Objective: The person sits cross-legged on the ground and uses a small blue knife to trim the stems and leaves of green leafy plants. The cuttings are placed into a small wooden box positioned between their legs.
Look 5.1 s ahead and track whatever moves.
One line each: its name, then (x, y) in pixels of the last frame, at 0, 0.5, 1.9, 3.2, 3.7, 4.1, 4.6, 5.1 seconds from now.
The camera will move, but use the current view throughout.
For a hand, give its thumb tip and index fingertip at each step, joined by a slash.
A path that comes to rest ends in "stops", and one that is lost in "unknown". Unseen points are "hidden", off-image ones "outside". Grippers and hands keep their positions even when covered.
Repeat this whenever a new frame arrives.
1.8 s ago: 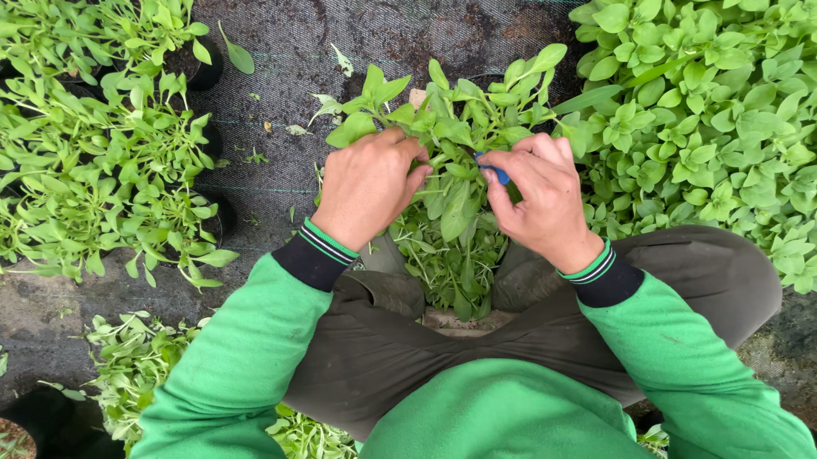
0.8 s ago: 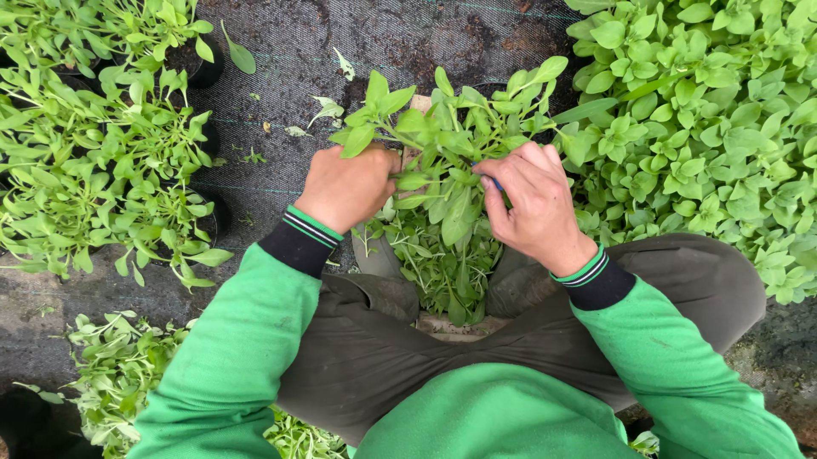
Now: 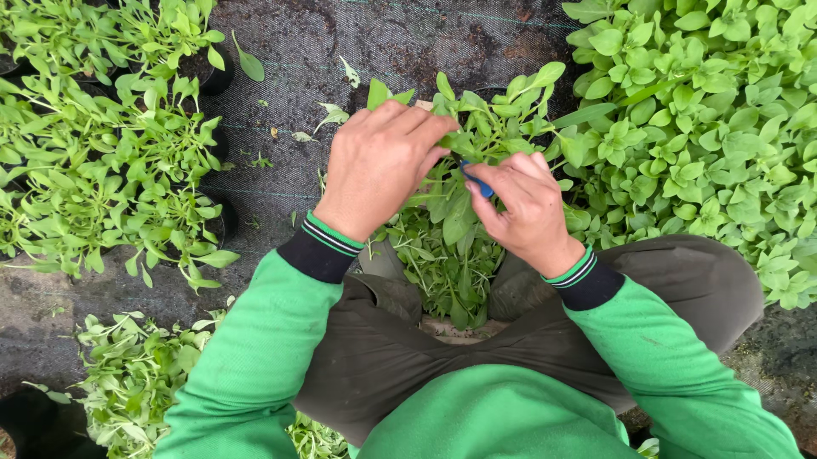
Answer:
small blue knife: (476, 181) (463, 182) (534, 183) (498, 176) (511, 175) (496, 169) (507, 164) (541, 175)
leafy stem cutting: (386, 105) (379, 122) hidden hidden hidden hidden hidden hidden
left hand: (444, 154)/(451, 123) (365, 93)/(345, 79) (461, 189)/(453, 176) (457, 165)/(451, 158) (459, 181)/(447, 179) (455, 232)/(424, 231) (446, 235)/(428, 237) (451, 227)/(439, 209)
right hand: (471, 183)/(469, 170) (459, 187)/(457, 172) (530, 185)/(528, 175) (511, 195)/(504, 177) (524, 192)/(520, 175) (515, 186)/(502, 170) (519, 171)/(511, 163) (545, 176)/(538, 168)

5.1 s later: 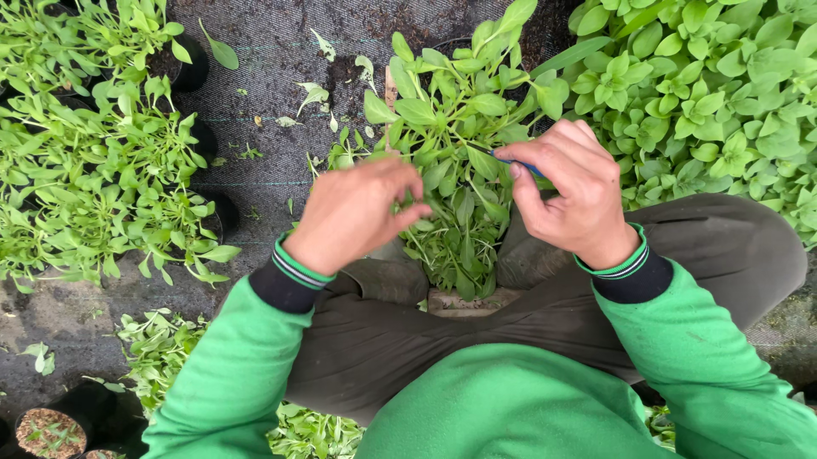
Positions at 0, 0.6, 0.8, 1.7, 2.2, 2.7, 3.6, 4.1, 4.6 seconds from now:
small blue knife: (513, 162) (473, 192) (439, 212) hidden hidden (547, 199) (541, 179) (496, 167) (505, 172)
left hand: (426, 222)/(413, 204) (427, 148)/(417, 126) (437, 146)/(428, 124) (481, 131)/(473, 126) (471, 141)/(465, 136) (398, 163)/(395, 150) (470, 140)/(468, 125) (473, 142)/(471, 129) (430, 186)/(421, 171)
right hand: (519, 162)/(508, 155) (497, 202)/(481, 197) (463, 219)/(445, 212) (466, 198)/(444, 187) (465, 207)/(447, 199) (558, 195)/(543, 190) (545, 179)/(532, 171) (512, 181)/(497, 170) (511, 173)/(500, 164)

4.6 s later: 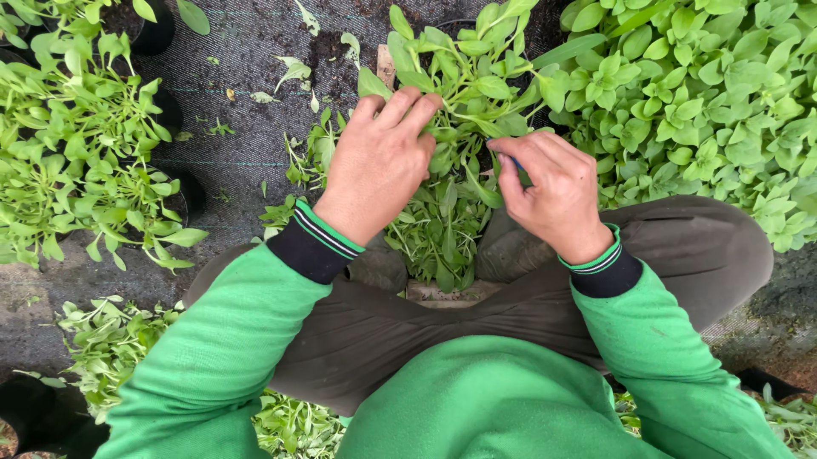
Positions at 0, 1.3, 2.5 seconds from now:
small blue knife: (500, 153) (528, 154) (427, 198)
left hand: (423, 165)/(415, 149) (421, 156)/(442, 110) (459, 135)/(459, 117)
right hand: (505, 154)/(496, 145) (535, 153)/(523, 143) (456, 218)/(429, 204)

